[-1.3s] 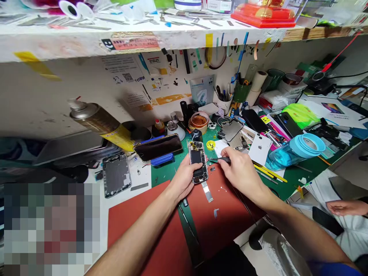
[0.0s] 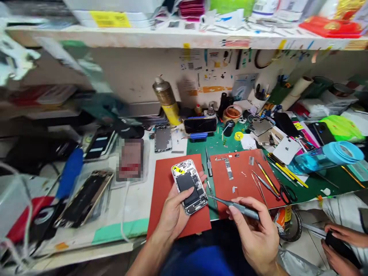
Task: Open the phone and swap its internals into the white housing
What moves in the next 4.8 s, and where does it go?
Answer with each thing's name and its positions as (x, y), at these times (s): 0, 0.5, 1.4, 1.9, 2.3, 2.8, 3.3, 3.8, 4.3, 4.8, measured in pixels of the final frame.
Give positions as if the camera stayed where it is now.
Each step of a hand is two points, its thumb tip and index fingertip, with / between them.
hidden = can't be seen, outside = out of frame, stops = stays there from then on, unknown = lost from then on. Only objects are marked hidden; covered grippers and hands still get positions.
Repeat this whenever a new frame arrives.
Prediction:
opened phone with exposed battery: (189, 186) (180, 206) (180, 206) (180, 206) (182, 205) stops
gray precision screwdriver: (239, 208) (224, 222) (218, 224) (217, 224) (212, 222) (205, 218) (204, 215) (203, 214) (208, 214) (209, 214)
left hand: (194, 187)/(189, 170) (185, 207)/(184, 188) (186, 208)/(186, 189) (186, 208)/(186, 189) (189, 207)/(188, 190) stops
right hand: (233, 210)/(239, 201) (218, 226)/(224, 215) (214, 226)/(216, 218) (214, 225)/(215, 218) (209, 224)/(205, 213) (203, 220)/(196, 210) (200, 217)/(196, 212) (200, 218)/(197, 212) (202, 217)/(200, 211) (205, 217)/(202, 213)

